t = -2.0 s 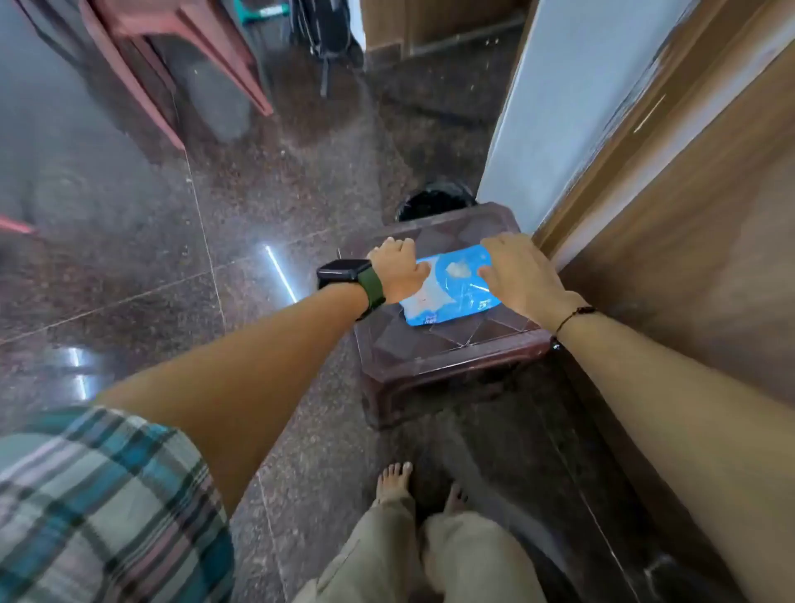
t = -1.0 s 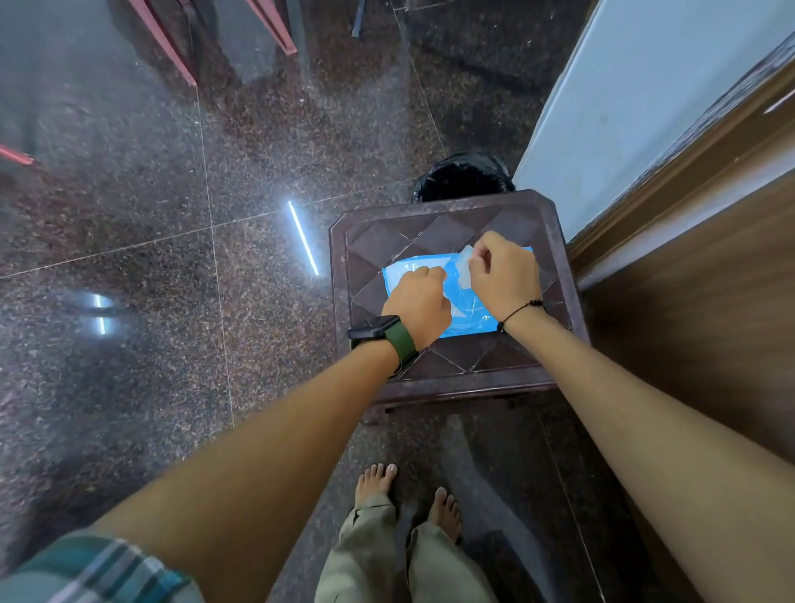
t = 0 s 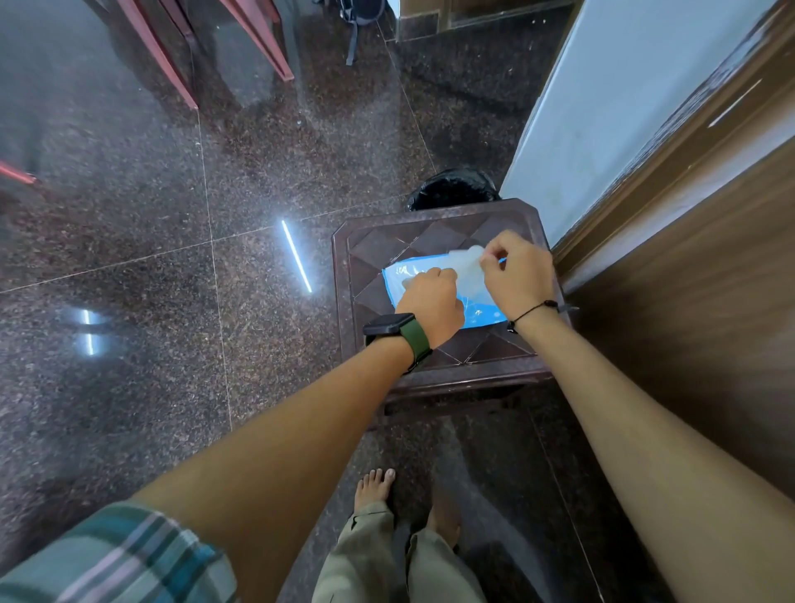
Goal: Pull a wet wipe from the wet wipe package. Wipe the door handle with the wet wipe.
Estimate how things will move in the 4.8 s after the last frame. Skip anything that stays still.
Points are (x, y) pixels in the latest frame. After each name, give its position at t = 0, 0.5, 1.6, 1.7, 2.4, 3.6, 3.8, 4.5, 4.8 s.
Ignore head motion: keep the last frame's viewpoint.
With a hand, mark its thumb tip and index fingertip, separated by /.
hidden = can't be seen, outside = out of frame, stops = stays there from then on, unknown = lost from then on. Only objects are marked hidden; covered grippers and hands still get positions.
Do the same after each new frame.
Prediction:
white wet wipe: (470, 274) (522, 281) hidden hidden hidden hidden hidden hidden hidden
left hand: (446, 296)/(446, 280) (482, 254)/(485, 239) unknown
right hand: (493, 243)/(491, 246) (553, 242)/(552, 240) unknown

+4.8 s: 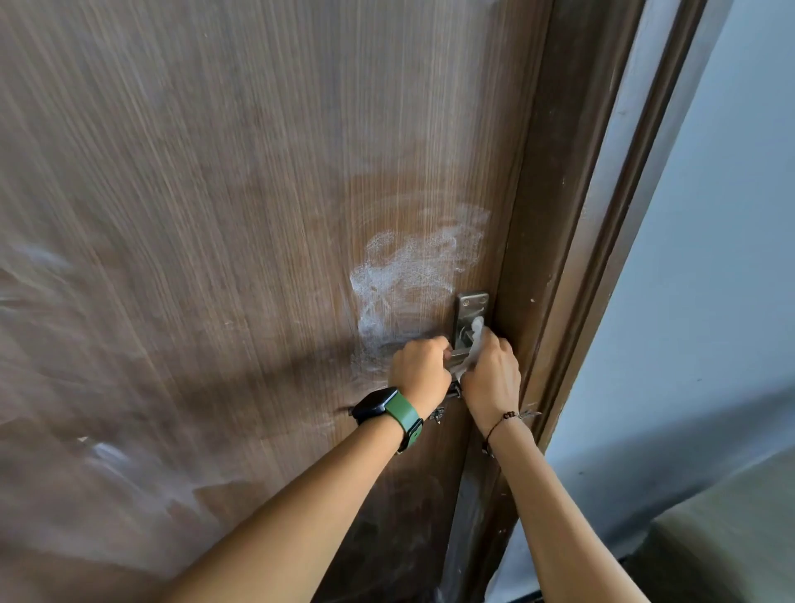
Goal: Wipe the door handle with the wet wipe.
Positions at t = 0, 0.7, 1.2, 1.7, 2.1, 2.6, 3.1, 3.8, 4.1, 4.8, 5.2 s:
white wet wipe: (475, 343) (474, 354) (477, 358) (476, 365) (483, 354) (466, 361) (454, 364) (463, 366) (470, 341) (433, 364) (441, 365)
metal lever door handle: (455, 357) (454, 357) (459, 355) (459, 354) (460, 358) (453, 358) (470, 354) (431, 367) (427, 366) (455, 352) (452, 353)
left hand: (434, 359)/(448, 354) (439, 355)/(446, 356) (442, 349)/(448, 346) (442, 351)/(449, 346) (433, 358)/(443, 362) (435, 358)/(446, 358) (402, 346)/(418, 355) (395, 357)/(409, 367) (412, 356)/(415, 366) (418, 331)/(426, 356) (409, 329)/(425, 348)
right hand: (473, 351)/(479, 326) (467, 357)/(471, 348) (486, 341)/(461, 328) (487, 344)/(459, 333) (489, 358)/(494, 338) (483, 357)/(481, 326) (414, 376)/(409, 358) (472, 361)/(466, 338) (476, 353)/(505, 338) (434, 359)/(427, 355) (471, 363)/(444, 335)

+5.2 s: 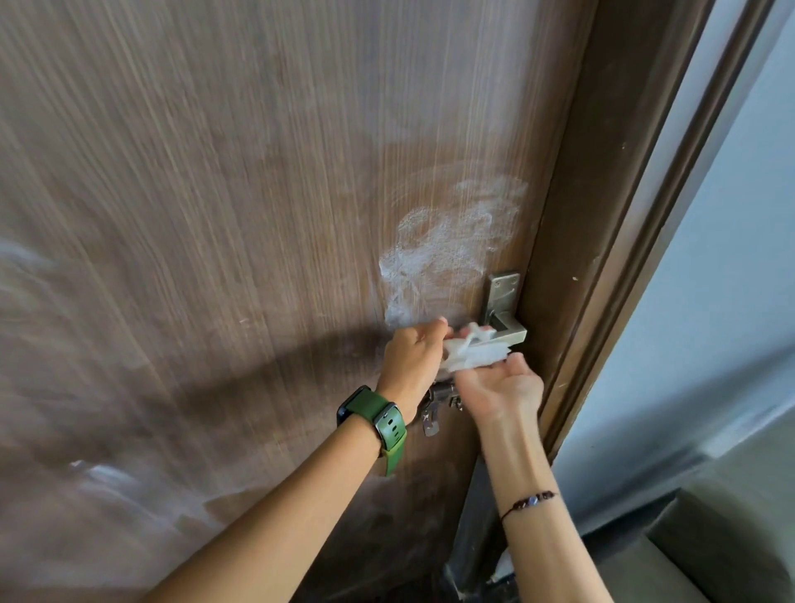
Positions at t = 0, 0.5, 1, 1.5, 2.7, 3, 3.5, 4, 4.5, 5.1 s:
white wet wipe: (472, 352) (466, 358) (494, 343) (451, 356) (495, 297) (496, 299) (469, 296) (499, 300) (495, 306) (469, 315)
metal lever door handle: (491, 339) (493, 338) (465, 351) (492, 342) (474, 350) (473, 349) (469, 350) (474, 348) (476, 348) (469, 349)
left hand: (443, 316)/(459, 335) (453, 313)/(471, 334) (452, 322)/(469, 343) (445, 325)/(467, 338) (452, 350)/(464, 336) stops
right hand: (504, 348)/(475, 319) (485, 347)/(468, 326) (506, 345)/(512, 345) (461, 357)/(467, 360) (519, 300)/(512, 296) (527, 292)/(521, 280) (493, 295)/(487, 287) (520, 298)/(521, 287) (516, 300)/(519, 291) (493, 307)/(485, 301)

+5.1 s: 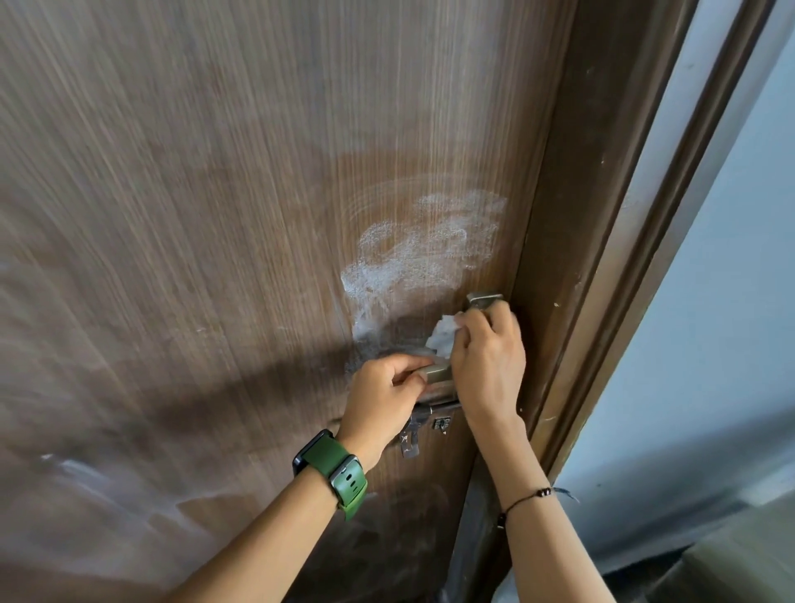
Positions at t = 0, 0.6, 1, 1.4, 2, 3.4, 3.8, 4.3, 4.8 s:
white wet wipe: (445, 336) (491, 371) (459, 360) (457, 341) (472, 366) (473, 367) (502, 335) (479, 369) (503, 363)
metal lever door handle: (439, 373) (449, 374) (459, 368) (461, 367) (463, 369) (459, 372) stops
right hand: (471, 329)/(464, 321) (513, 367)/(511, 362) (461, 373)/(465, 349) (456, 359)/(455, 373) (476, 378)/(460, 377) (461, 362)/(488, 360) (469, 337)/(481, 354) (450, 376)/(466, 365) (474, 370)/(474, 362)

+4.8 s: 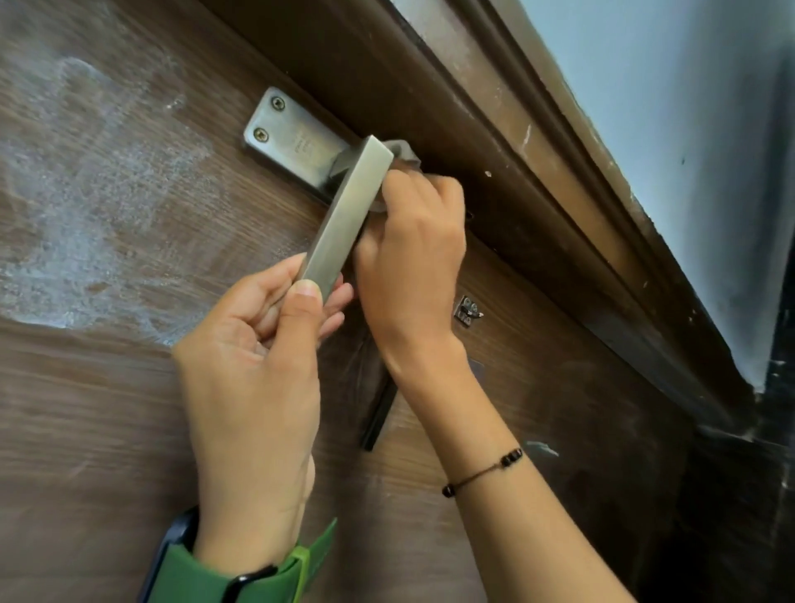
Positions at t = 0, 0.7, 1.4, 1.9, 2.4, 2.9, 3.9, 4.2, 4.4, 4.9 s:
white wet wipe: (399, 160) (307, 199) (370, 234) (356, 206) (288, 149) (292, 200) (328, 130) (330, 134) (334, 139) (262, 146)
brown wooden door: (168, 311) (168, 311) (168, 311) (168, 311) (168, 311) (168, 311) (168, 311) (168, 311) (133, 359) (152, 355)
metal lever door handle: (343, 220) (345, 218) (337, 213) (340, 213) (320, 264) (309, 274) (357, 193) (361, 209) (373, 220) (310, 237)
left hand: (306, 276)/(316, 248) (306, 274)/(319, 246) (303, 275)/(321, 237) (303, 275)/(311, 241) (302, 280)/(306, 244) (304, 279)/(309, 237) (378, 212)/(378, 205) (369, 184)/(399, 218) (396, 217)/(422, 236) (341, 238)/(347, 241)
right hand: (390, 212)/(377, 205) (321, 260)/(325, 221) (360, 265)/(358, 246) (394, 216)/(384, 207) (312, 152)/(312, 146) (315, 183)/(327, 194) (360, 145)/(355, 154) (346, 152)/(345, 158) (354, 164)/(343, 161) (265, 160)/(258, 138)

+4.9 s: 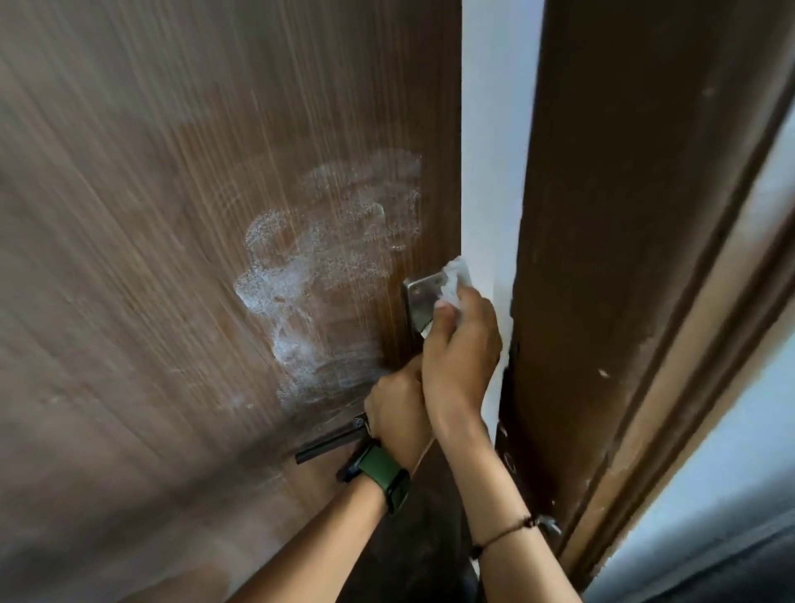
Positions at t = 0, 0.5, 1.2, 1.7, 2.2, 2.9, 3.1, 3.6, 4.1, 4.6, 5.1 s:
white wet wipe: (452, 283) (386, 226) (326, 220) (308, 222) (284, 225) (291, 202) (293, 208) (287, 198) (284, 189) (295, 199) (296, 204)
brown wooden door: (230, 292) (227, 265) (198, 245) (170, 237) (153, 231) (157, 240) (159, 241) (157, 246) stops
metal lever door handle: (409, 341) (377, 285) (325, 249) (301, 243) (280, 237) (289, 243) stops
left hand: (427, 371)/(426, 368) (386, 285)/(375, 301) (332, 252)/(323, 261) (309, 244)/(305, 254) (283, 239)/(280, 243) (297, 240)/(285, 240) (297, 242)/(283, 241) (297, 244)/(292, 257) (298, 242)/(282, 240) (299, 246)/(284, 248) (296, 245)/(285, 250)
right hand: (444, 298)/(455, 271) (388, 235)/(382, 233) (326, 220)/(328, 229) (307, 229)/(309, 230) (282, 230)/(281, 228) (286, 207)/(285, 195) (287, 205)/(289, 208) (281, 194)/(289, 201) (284, 192)/(284, 189) (292, 203)/(297, 197) (289, 209)/(293, 201)

